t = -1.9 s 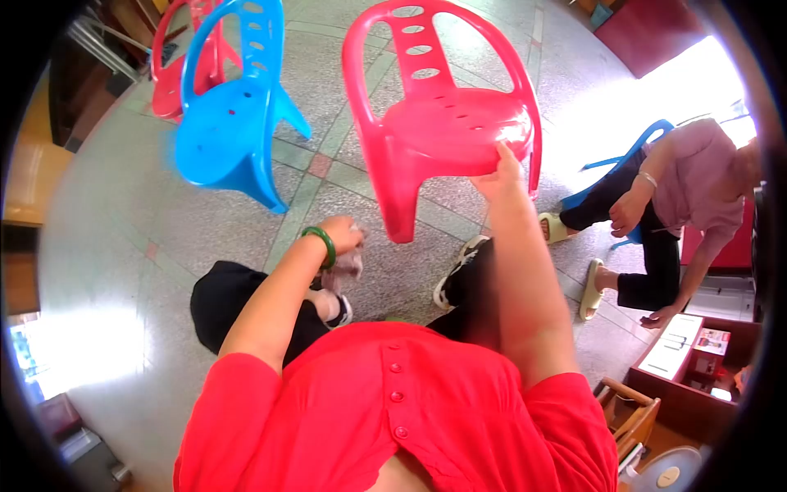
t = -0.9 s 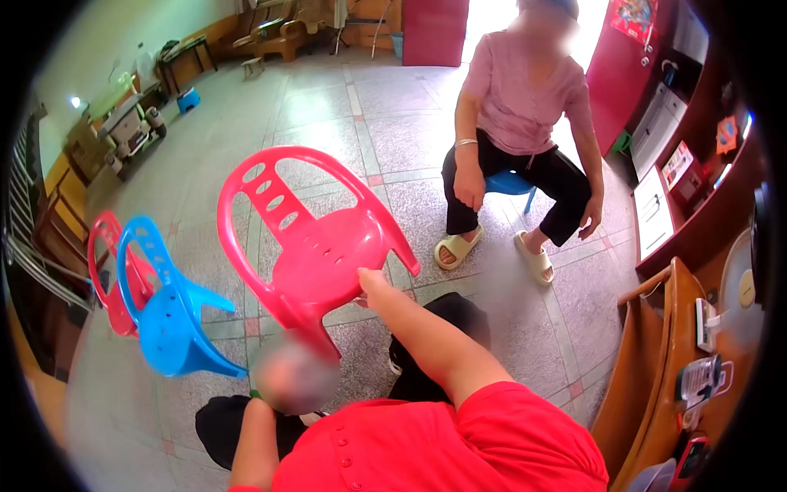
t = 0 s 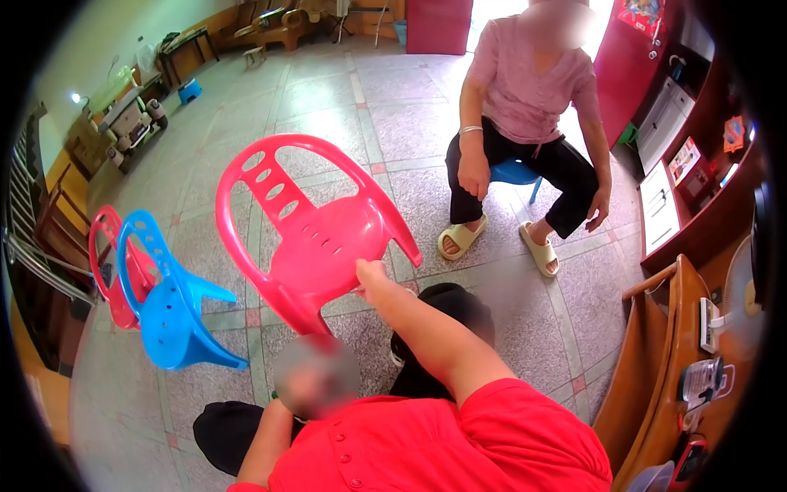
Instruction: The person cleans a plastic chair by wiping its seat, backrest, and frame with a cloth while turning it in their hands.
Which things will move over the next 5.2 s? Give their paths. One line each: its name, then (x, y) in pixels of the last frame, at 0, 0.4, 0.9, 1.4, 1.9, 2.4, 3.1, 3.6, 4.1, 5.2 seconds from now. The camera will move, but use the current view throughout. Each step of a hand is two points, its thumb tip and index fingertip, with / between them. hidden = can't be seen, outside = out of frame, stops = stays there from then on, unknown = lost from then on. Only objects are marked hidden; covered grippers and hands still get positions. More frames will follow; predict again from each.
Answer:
red plastic chair: (314, 234) (312, 231) (312, 230) (304, 242) (303, 240) (300, 246) (300, 245) (296, 244) (289, 259) (285, 271)
crumpled whitish cloth: hidden (328, 387) (330, 387) (288, 347) (300, 356) (276, 334) (257, 281) (211, 232) (213, 279) (193, 249)
left hand: (325, 373)/(332, 371) (325, 380)/(330, 376) (328, 381)/(332, 376) (276, 339)/(275, 331) (291, 346)/(291, 339) (269, 324)/(271, 319) (245, 281)/(247, 264) (203, 212)/(203, 200) (207, 261)/(203, 245) (187, 246)/(185, 224)
right hand: (358, 260)/(358, 266) (354, 256)/(355, 262) (353, 254)/(356, 261) (357, 247)/(371, 253) (356, 247)/(371, 251) (346, 250)/(358, 244) (351, 250)/(367, 246) (356, 246)/(364, 245) (343, 246)/(349, 250) (350, 262)/(359, 265)

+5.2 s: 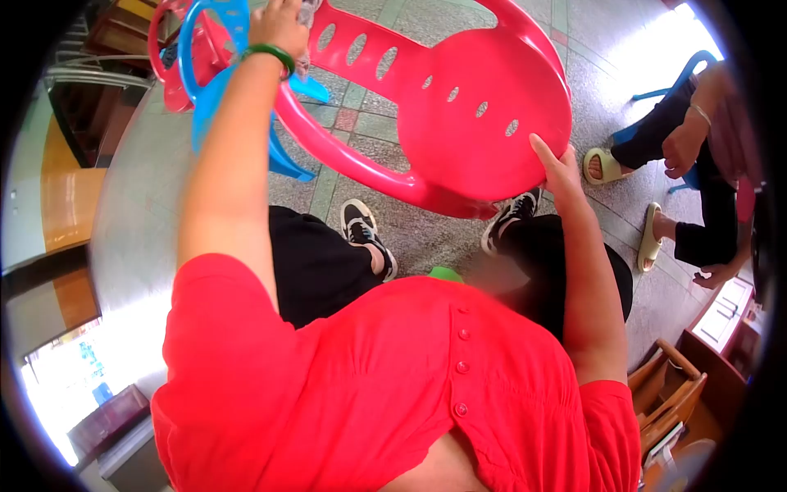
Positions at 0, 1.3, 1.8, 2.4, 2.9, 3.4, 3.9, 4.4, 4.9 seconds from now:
red plastic chair: (437, 92) (443, 93) (446, 93) (461, 105) (423, 81) stops
crumpled whitish cloth: (305, 22) (384, 99) (396, 100) (443, 41) (472, 70) stops
left hand: (296, 16)/outside (386, 112)/(388, 95) (385, 45)/(389, 51) (454, 57)/(444, 32) (471, 110)/(474, 74) (475, 112)/(479, 72) stops
right hand: (534, 135)/(534, 140) (509, 132)/(537, 131) (495, 136)/(524, 126) (506, 139)/(533, 132) stops

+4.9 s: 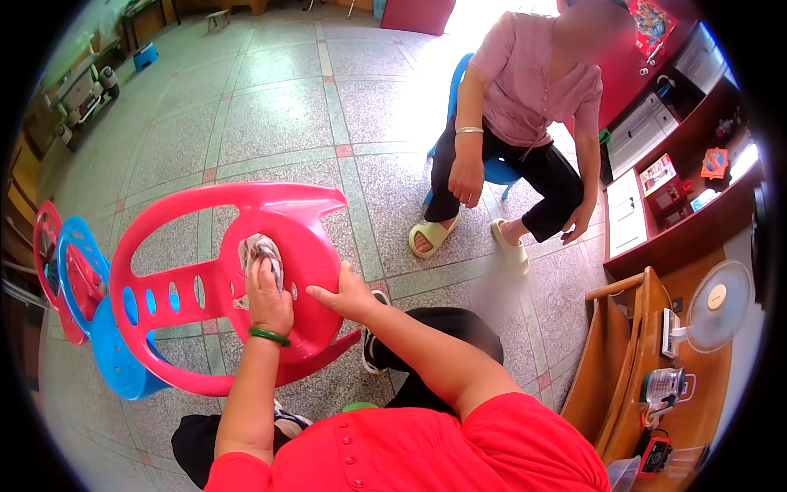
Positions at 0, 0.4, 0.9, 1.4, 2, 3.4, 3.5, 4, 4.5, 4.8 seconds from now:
red plastic chair: (231, 285) (232, 285) (232, 285) (230, 286) (228, 288) (227, 305) (232, 300) (238, 315) (228, 346) (223, 345)
crumpled whitish cloth: (261, 253) (260, 254) (260, 254) (259, 255) (256, 254) (240, 246) (276, 262) (304, 269) (275, 322) (270, 321)
left hand: (280, 291)/(267, 257) (280, 292)/(266, 258) (279, 292)/(267, 258) (280, 293)/(267, 259) (279, 291)/(267, 258) (291, 238)/(297, 227) (323, 263)/(331, 251) (330, 300)/(333, 275) (312, 353)/(315, 330) (319, 342)/(323, 325)

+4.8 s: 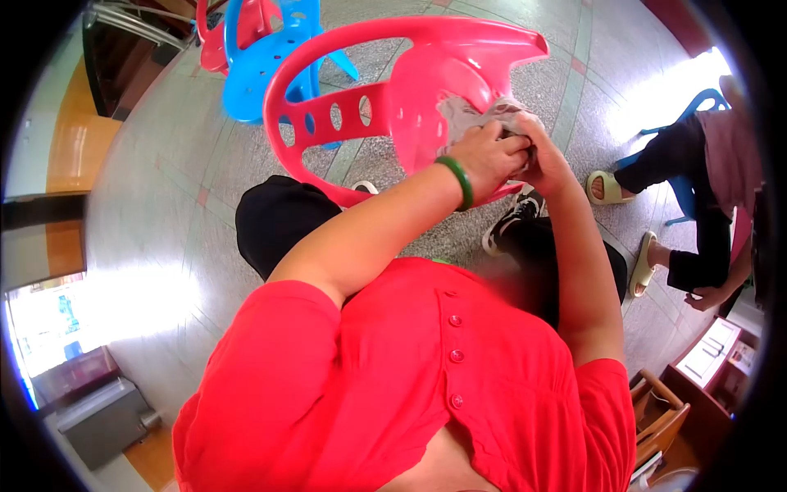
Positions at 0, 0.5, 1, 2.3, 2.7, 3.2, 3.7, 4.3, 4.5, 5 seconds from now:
red plastic chair: (412, 108) (457, 79) (475, 73) (508, 84) (498, 84) (496, 78) stops
crumpled whitish cloth: (480, 118) (431, 168) (425, 174) (328, 105) (314, 117) stops
left hand: (509, 169)/(525, 158) (428, 202)/(440, 202) (415, 170)/(430, 154) (302, 87)/(322, 74) (282, 96)/(297, 89) (282, 99)/(293, 93) (289, 95)/(302, 91) stops
right hand: (523, 117)/(501, 122) (543, 114)/(539, 123) (545, 119)/(550, 122) (520, 162)/(519, 183) (510, 174)/(519, 188) stops

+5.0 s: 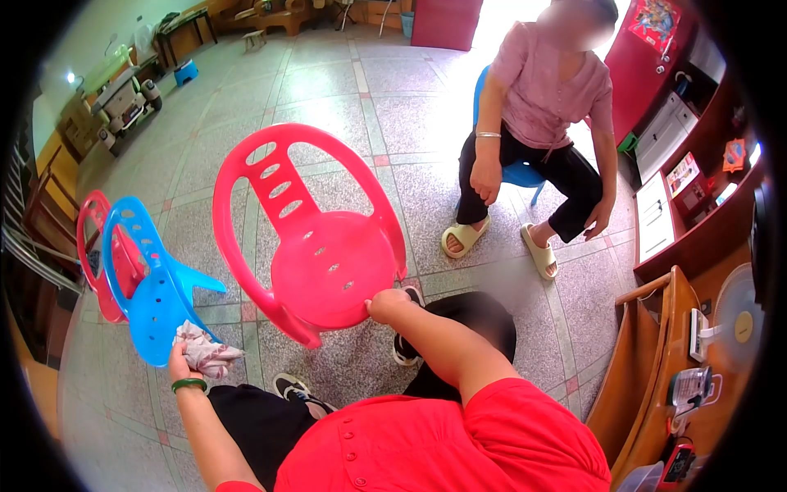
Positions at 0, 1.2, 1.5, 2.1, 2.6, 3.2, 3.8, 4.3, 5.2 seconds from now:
right hand: (367, 303)/(380, 305) (375, 308)/(378, 306) (375, 307)/(378, 306) (383, 315)/(383, 311) stops

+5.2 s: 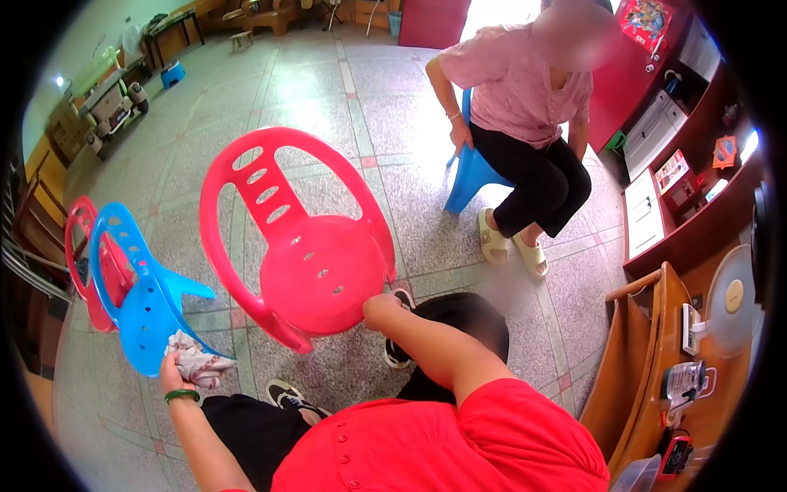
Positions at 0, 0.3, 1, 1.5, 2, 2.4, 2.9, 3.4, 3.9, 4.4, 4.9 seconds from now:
red plastic chair: (300, 242) (300, 241) (299, 242) (300, 243) (298, 247) (280, 269) stops
right hand: (375, 320)/(375, 317) (375, 323)/(376, 317) (376, 322)/(376, 316) (377, 319)/(378, 316) (342, 333)/(338, 333) (266, 471)/(244, 465) unknown

